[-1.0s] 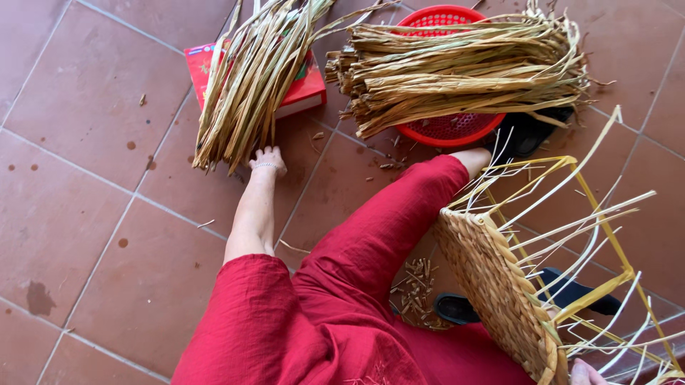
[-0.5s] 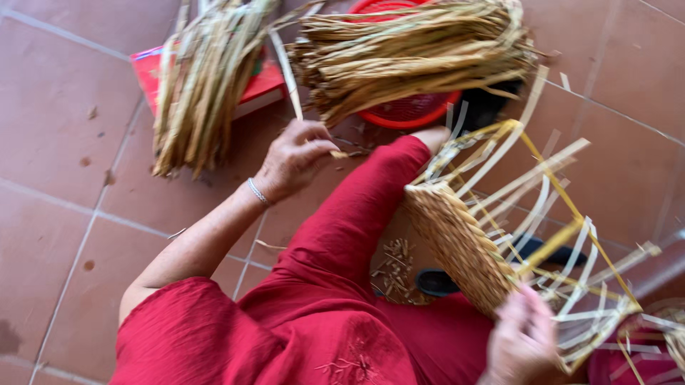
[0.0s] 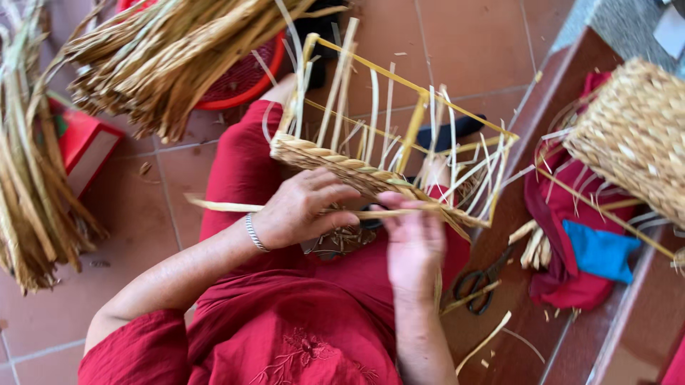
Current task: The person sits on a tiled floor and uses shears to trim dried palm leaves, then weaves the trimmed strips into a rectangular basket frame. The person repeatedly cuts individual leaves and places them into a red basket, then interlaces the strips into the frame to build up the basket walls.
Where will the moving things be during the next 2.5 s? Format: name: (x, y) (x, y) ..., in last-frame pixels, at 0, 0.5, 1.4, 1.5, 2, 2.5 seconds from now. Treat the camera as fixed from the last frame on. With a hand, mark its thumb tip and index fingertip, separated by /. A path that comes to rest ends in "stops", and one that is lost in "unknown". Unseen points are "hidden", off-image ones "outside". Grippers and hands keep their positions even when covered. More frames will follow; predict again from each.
single dried palm leaf strip: (321, 212) (453, 312) (426, 209) (417, 209) (429, 218) (441, 229)
left hand: (351, 220)/(352, 195) (405, 194)/(409, 179) (403, 195)/(411, 189) (403, 189)/(413, 162) (418, 188)/(419, 186) (421, 222)/(416, 200)
right hand: (415, 215)/(406, 209) (661, 341)/(672, 343) (412, 201)/(426, 197) (419, 204)/(429, 200) (432, 229)/(443, 223) (455, 213)/(456, 212)

